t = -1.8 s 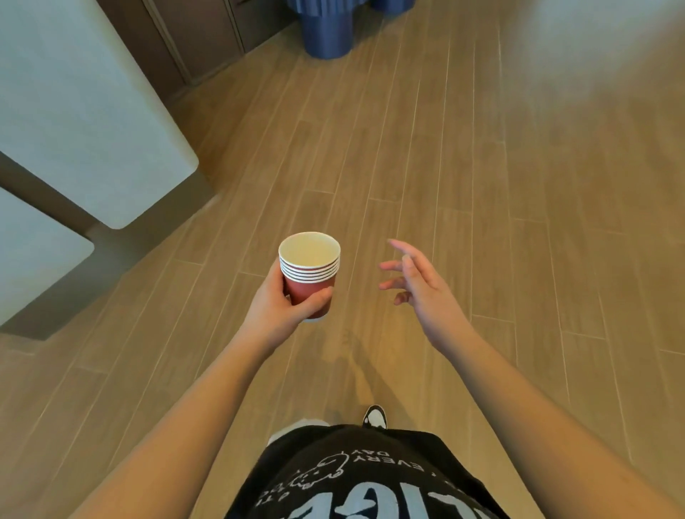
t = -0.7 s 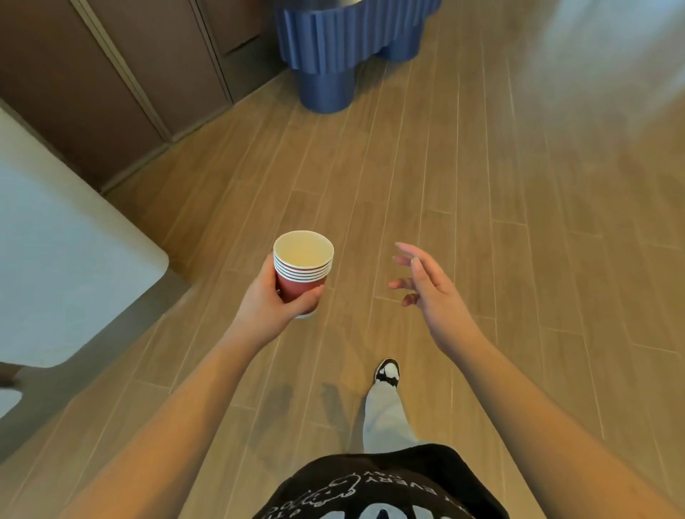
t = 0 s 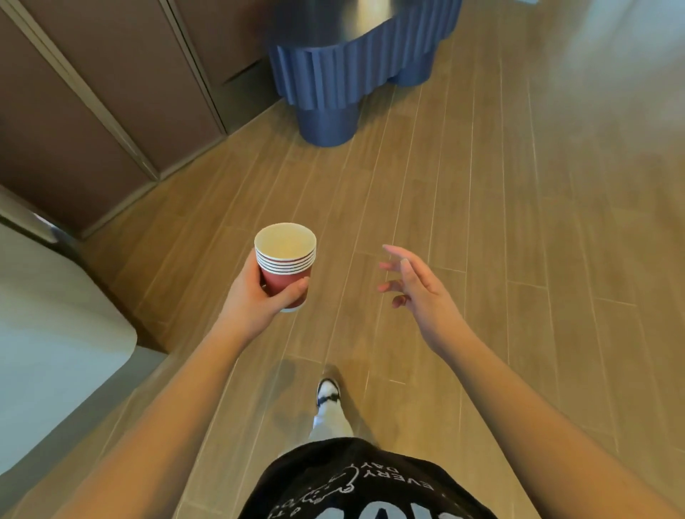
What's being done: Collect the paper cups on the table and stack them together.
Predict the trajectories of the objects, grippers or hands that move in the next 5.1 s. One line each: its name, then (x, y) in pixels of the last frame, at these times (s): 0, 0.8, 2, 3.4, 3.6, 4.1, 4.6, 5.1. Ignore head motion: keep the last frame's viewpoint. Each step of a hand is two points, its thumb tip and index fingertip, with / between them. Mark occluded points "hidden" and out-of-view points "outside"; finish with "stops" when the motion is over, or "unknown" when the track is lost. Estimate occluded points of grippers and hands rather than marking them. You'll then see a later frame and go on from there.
stack of red paper cups: (286, 265) (294, 77) outside outside outside (304, 7) stops
left hand: (309, 283)/(285, 245) (308, 88)/(294, 78) outside outside outside (312, 19)/(300, 13) (310, 23)/(297, 20) (303, 14)/(287, 9)
right hand: (403, 259)/(382, 248) (369, 86)/(357, 78) outside outside outside outside outside outside

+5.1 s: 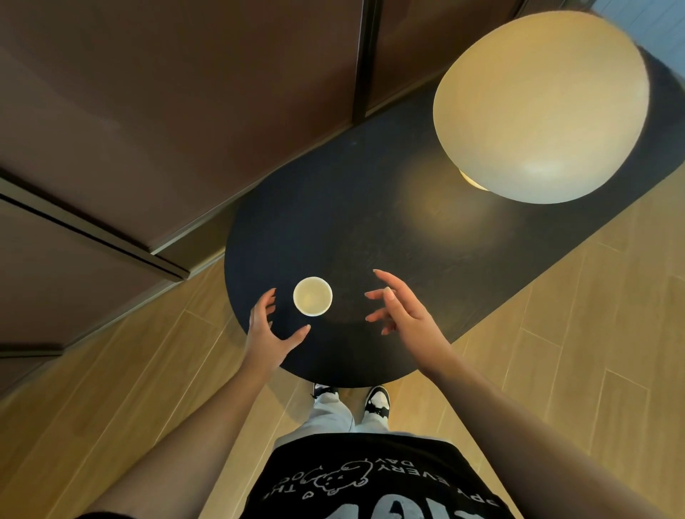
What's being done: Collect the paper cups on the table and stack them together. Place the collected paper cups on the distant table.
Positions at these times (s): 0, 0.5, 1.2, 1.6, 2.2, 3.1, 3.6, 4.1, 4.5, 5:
left hand: (307, 328)/(275, 291) (328, 317)/(306, 281) (326, 391)/(303, 359) (253, 518)/(225, 506) outside outside unknown
right hand: (382, 289)/(372, 272) (402, 298)/(388, 280) (394, 349)/(376, 335) (323, 455)/(292, 443) outside outside unknown

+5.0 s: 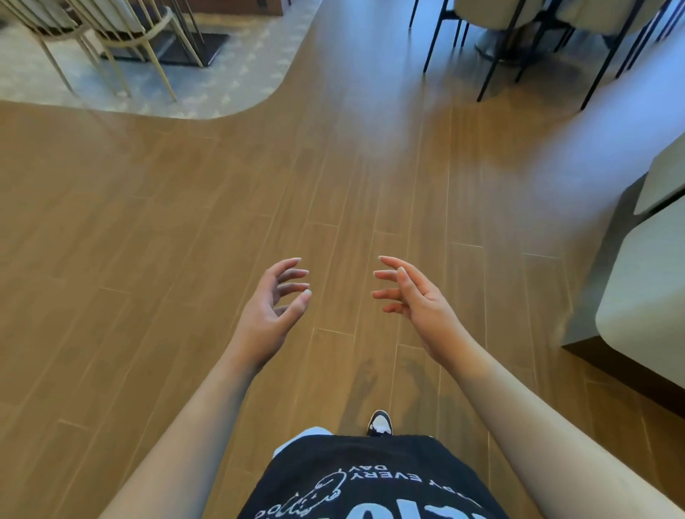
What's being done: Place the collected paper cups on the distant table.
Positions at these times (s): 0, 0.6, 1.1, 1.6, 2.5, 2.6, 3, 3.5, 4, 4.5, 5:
left hand: (306, 293)/(298, 261) (260, 177)/(254, 157) (270, 87)/(263, 71) (297, 40)/(290, 29) outside outside outside outside outside outside outside
right hand: (398, 269)/(378, 259) (325, 155)/(311, 151) (323, 82)/(312, 83) (343, 31)/(333, 28) outside outside outside outside outside outside outside

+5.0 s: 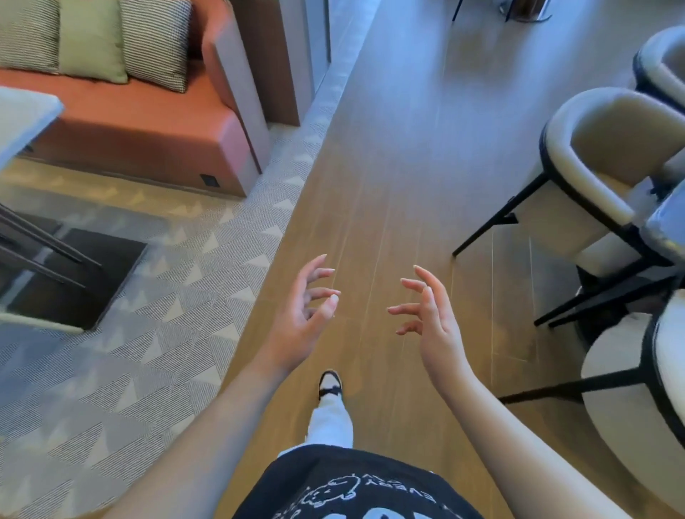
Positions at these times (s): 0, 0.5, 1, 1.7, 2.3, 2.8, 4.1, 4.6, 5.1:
left hand: (335, 296)/(327, 257) (324, 144)/(324, 126) (328, 92)/(325, 80) (364, 11)/(363, 7) outside outside outside outside outside
right hand: (423, 285)/(412, 269) (394, 151)/(387, 140) (390, 91)/(383, 85) (403, 26)/(397, 20) outside outside outside outside outside

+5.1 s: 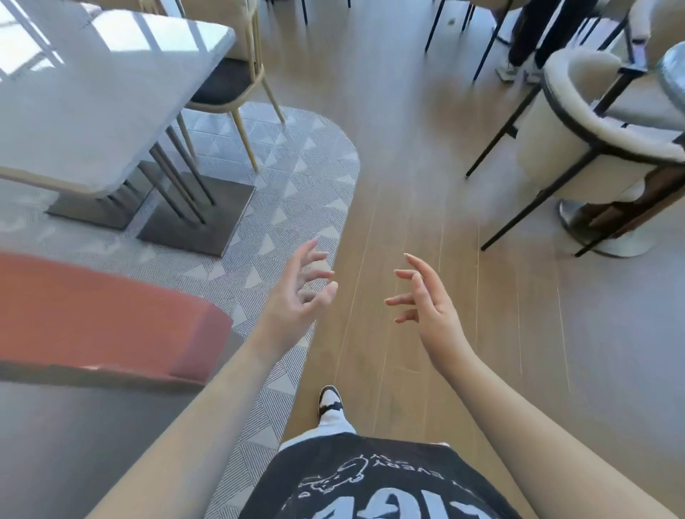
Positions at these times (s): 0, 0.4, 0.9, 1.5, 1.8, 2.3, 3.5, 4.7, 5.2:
left hand: (332, 282)/(316, 241) (310, 174)/(298, 148) (329, 63)/(315, 50) (301, 5)/outside outside outside outside outside outside
right hand: (412, 275)/(403, 256) (377, 170)/(369, 157) (375, 72)/(368, 67) (340, 10)/(335, 4) outside outside outside outside outside

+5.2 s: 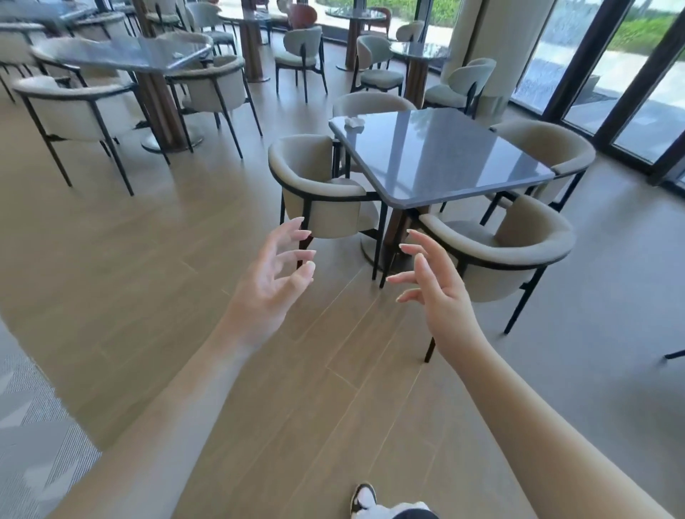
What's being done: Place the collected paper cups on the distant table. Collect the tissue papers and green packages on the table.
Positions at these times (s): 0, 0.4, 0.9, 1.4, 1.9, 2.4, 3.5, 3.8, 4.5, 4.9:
left hand: (310, 263)/(306, 221) (315, 113)/(310, 85) (280, 39)/(274, 16) outside outside outside outside outside (294, 20)/(306, 16) (309, 34)/(321, 32)
right hand: (418, 253)/(407, 230) (394, 123)/(390, 106) (352, 54)/(348, 43) (285, 19)/(285, 10) (285, 13)/(285, 7) outside (265, 1)/outside (285, 10)/(287, 6) (310, 33)/(315, 31) (322, 53)/(326, 52)

